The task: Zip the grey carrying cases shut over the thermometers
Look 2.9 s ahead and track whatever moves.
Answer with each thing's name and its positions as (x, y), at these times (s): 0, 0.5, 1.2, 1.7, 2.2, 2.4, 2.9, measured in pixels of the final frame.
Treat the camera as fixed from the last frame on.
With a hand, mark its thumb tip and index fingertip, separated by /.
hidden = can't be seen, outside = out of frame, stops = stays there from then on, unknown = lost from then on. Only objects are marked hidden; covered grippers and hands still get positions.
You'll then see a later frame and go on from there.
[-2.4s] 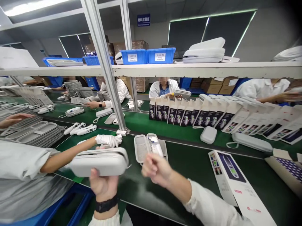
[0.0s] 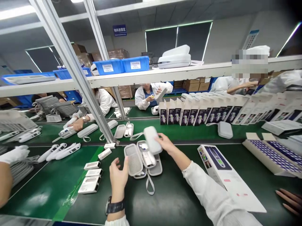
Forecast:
grey zippered carrying case: (152, 139) (183, 136) stops
grey zippered carrying case: (140, 157) (144, 153) (110, 164) (113, 166) (117, 177) (127, 182) (153, 176)
left hand: (130, 157)/(122, 157) (142, 154)/(135, 146) (100, 168)/(105, 155) (107, 174)/(109, 157) (115, 180)/(103, 168) (134, 186)/(125, 171) (152, 167)/(147, 161)
right hand: (153, 137)/(155, 135) (148, 142)/(146, 150) (137, 174)/(134, 167) (134, 174)/(132, 177) (141, 163)/(146, 168) (144, 166)/(151, 171) (149, 163)/(150, 157)

